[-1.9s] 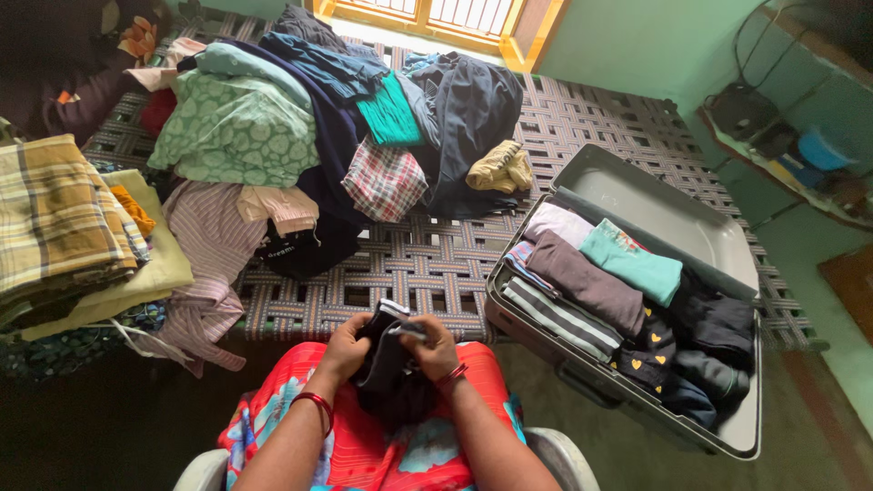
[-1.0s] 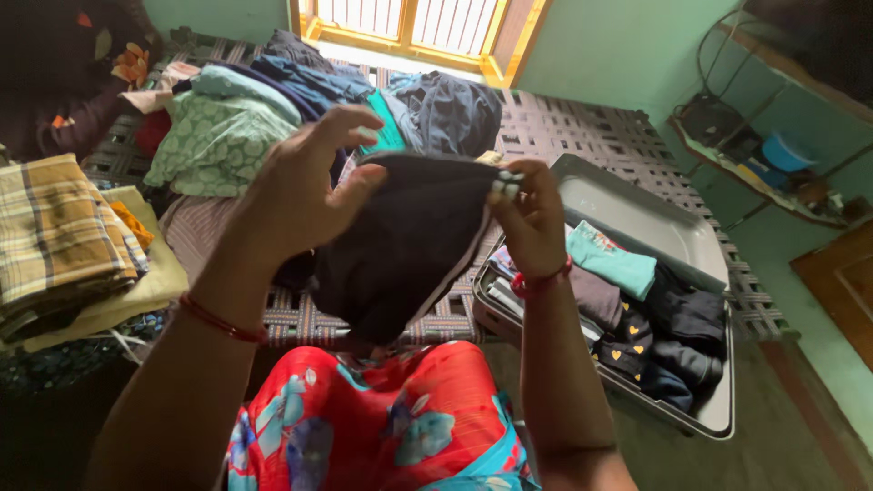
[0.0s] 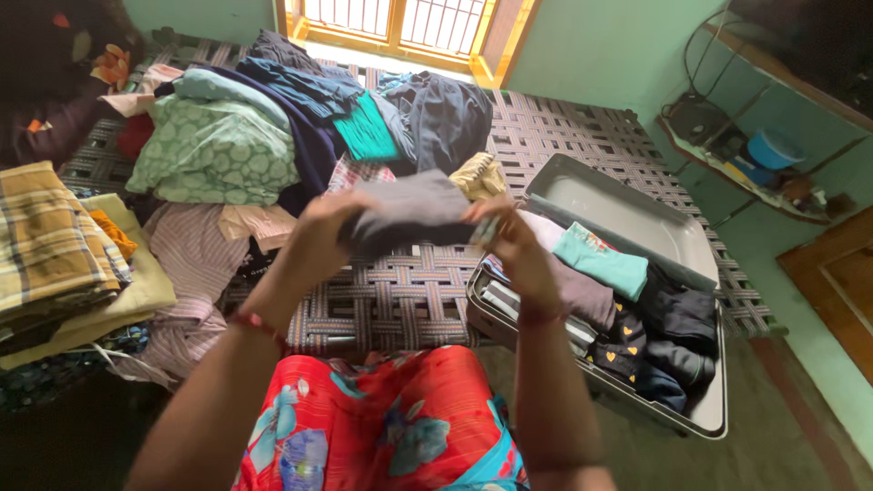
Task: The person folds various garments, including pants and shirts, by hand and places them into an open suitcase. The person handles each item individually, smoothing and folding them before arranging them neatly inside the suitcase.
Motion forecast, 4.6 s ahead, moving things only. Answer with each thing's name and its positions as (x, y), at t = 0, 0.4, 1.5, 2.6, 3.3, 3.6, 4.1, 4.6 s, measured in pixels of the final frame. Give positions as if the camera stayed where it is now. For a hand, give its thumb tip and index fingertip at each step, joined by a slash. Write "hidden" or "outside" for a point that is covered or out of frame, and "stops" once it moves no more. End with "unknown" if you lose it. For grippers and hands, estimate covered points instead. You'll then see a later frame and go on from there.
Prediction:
dark grey pants: (406, 215) (381, 313) (391, 326) (390, 340) (393, 339) (394, 327) (393, 218) (383, 291)
left hand: (363, 233)/(376, 211) (370, 392)/(378, 365) (406, 441)/(422, 398) (363, 289)/(337, 272) (373, 317)/(350, 320) (342, 273)/(334, 259) (346, 262)/(350, 251) (360, 307)/(345, 282)
right hand: (475, 245)/(474, 222) (411, 417)/(403, 396) (412, 352)/(413, 346) (417, 332)/(427, 309) (426, 323)/(453, 307) (453, 280)/(451, 258) (459, 273)/(450, 261) (413, 301)/(421, 288)

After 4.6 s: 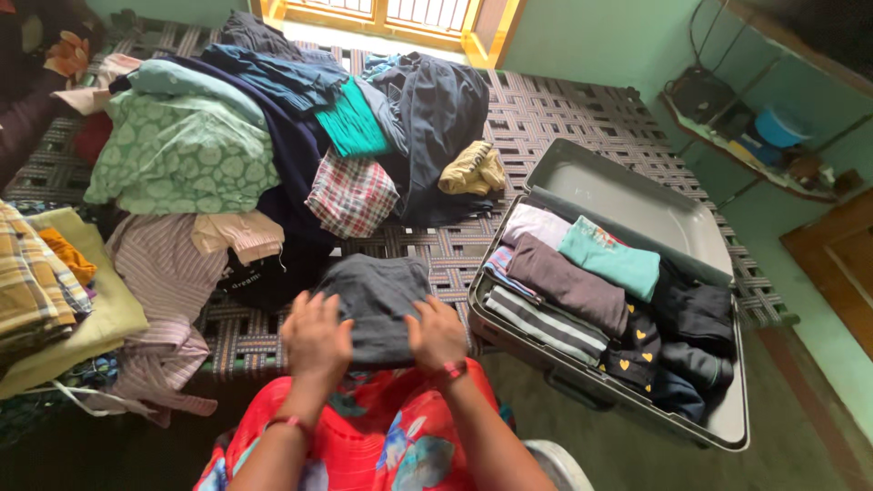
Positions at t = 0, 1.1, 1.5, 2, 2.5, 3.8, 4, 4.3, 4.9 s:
dark grey pants: (375, 307) (377, 303) (384, 303) (493, 255) (680, 275) (687, 315) (674, 310) stops
left hand: (349, 325)/(332, 299) (368, 332)/(332, 304) (347, 325)/(322, 305) (344, 322)/(328, 302) (363, 322)/(340, 303) (413, 348)/(392, 312) (408, 348)/(391, 315) (399, 344)/(388, 320) (389, 329)/(379, 314)
right hand: (408, 317)/(417, 302) (396, 321)/(422, 287) (389, 359)/(373, 327) (522, 238)/(513, 216) (695, 295)/(679, 280) (606, 266)/(614, 259) (584, 264)/(590, 255) (510, 264)/(526, 247) (486, 248)/(500, 231)

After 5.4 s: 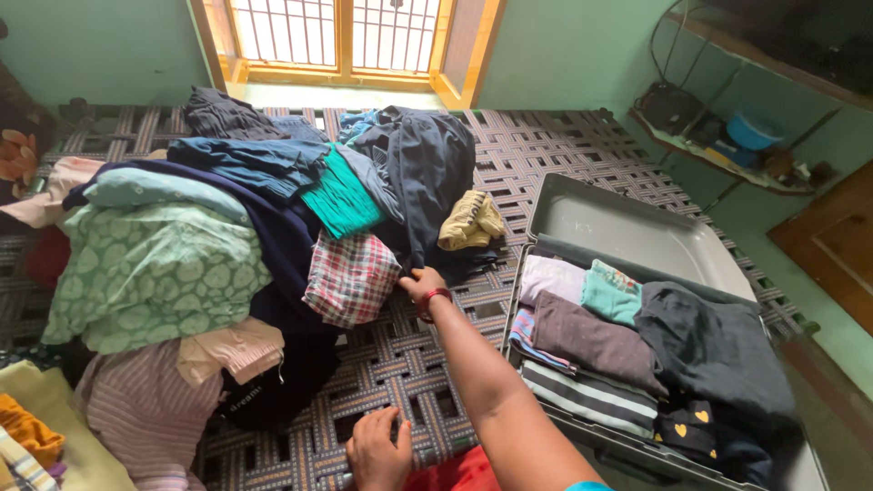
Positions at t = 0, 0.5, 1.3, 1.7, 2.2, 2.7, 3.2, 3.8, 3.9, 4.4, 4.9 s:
large navy garment: (427, 180) (440, 306) (357, 404) (321, 468) outside stops
yellow printed T-shirt: (471, 221) (471, 221) (416, 407) (408, 403) (415, 394) (383, 476) (395, 480) (389, 470) (386, 472) (381, 476) (380, 482)
blue patterned shorts: hidden hidden (463, 311) (463, 311) (463, 311) (463, 311) (413, 337) (464, 323) (504, 338) (579, 369) (601, 374)
left hand: (407, 421)/(395, 408) (350, 396)/(368, 378) (273, 474)/(275, 448) outside/(202, 488) (415, 483)/outside outside outside/(408, 486) outside outside outside outside
right hand: (402, 278)/(409, 268) outside (396, 474)/(418, 401) (448, 461)/(442, 429) (491, 467)/(481, 439) (483, 479)/(477, 464) (397, 375)/(413, 310) (493, 287)/(486, 285) (522, 290)/(513, 282) (629, 369)/(638, 365) (650, 387)/(659, 357)

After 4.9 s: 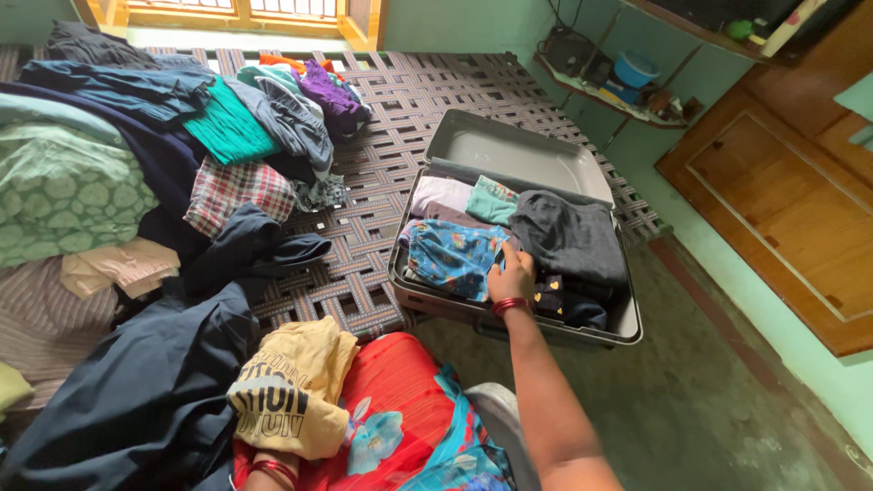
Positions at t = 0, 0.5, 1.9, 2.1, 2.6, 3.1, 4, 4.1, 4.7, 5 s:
yellow printed T-shirt: (293, 386) (290, 391) (368, 365) (379, 373) (382, 373) (374, 367) (266, 365) (244, 372) (264, 391) (265, 392)
left hand: (266, 356)/(317, 345) (255, 356)/(310, 344) (263, 359)/(327, 354) (338, 382)/(345, 360) (324, 371)/(294, 350) (333, 401)/(334, 378) (123, 340)/(150, 312) (57, 361)/(93, 330) (126, 393)/(127, 383) (128, 403)/(127, 397)
right hand: (495, 265)/(502, 242) (408, 265)/(416, 238) (416, 306)/(421, 296) (426, 330)/(430, 319) (432, 342)/(434, 325) (417, 354)/(396, 341) (399, 359)/(395, 317) (404, 353)/(389, 316) (400, 336)/(402, 320) (407, 318)/(409, 318)

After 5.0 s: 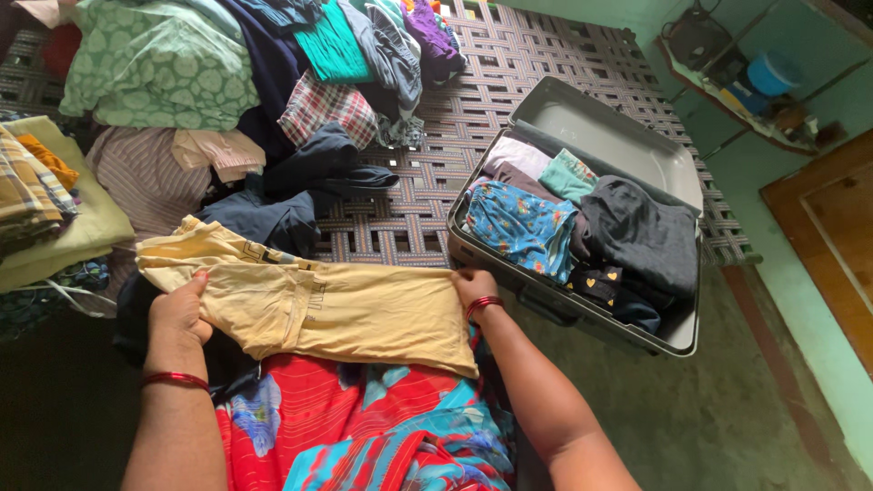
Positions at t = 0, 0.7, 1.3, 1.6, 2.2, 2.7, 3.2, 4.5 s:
yellow printed T-shirt: (314, 301) (309, 301) (397, 318) (405, 317) (403, 324) (397, 314) (393, 327) (420, 280)
left hand: (205, 273)/(204, 268) (197, 262)/(178, 267) (422, 342)/(421, 312) (341, 303)/(329, 290) (372, 316)/(361, 304) (341, 306)/(343, 273) (345, 322)/(329, 271) (407, 309)/(360, 233)
right hand: (454, 276)/(456, 277) (409, 316)/(410, 288) (440, 274)/(419, 280) (446, 299)/(441, 274) (429, 320)/(431, 293) (442, 323)/(427, 307) (429, 307)/(434, 284) (437, 275)/(428, 254)

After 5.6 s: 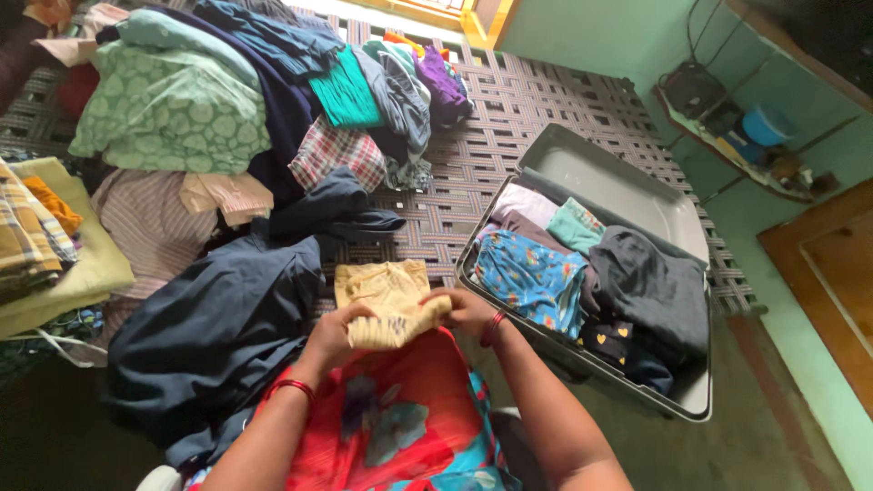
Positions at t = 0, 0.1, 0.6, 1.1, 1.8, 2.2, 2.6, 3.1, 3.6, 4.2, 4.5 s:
yellow printed T-shirt: (389, 304) (389, 299) (382, 292) (383, 287) (378, 290) (381, 291) (370, 300) (368, 303) (468, 238) (579, 238) (591, 219)
left hand: (372, 336)/(370, 318) (364, 310)/(359, 297) (350, 305)/(334, 276) (372, 335)/(366, 289) (360, 330)/(365, 288) (351, 319)/(365, 290) (350, 297)/(321, 283) (347, 301)/(377, 300) (353, 296)/(376, 286) (360, 302)/(373, 296) (361, 302)/(374, 296)
right hand: (436, 320)/(423, 305) (430, 291)/(423, 277) (427, 293)/(422, 276) (372, 312)/(384, 278) (403, 288)/(429, 268) (409, 291)/(427, 281) (385, 324)/(408, 306) (407, 299)/(394, 297) (492, 247)/(494, 217) (590, 252)/(602, 236) (605, 236)/(616, 217)

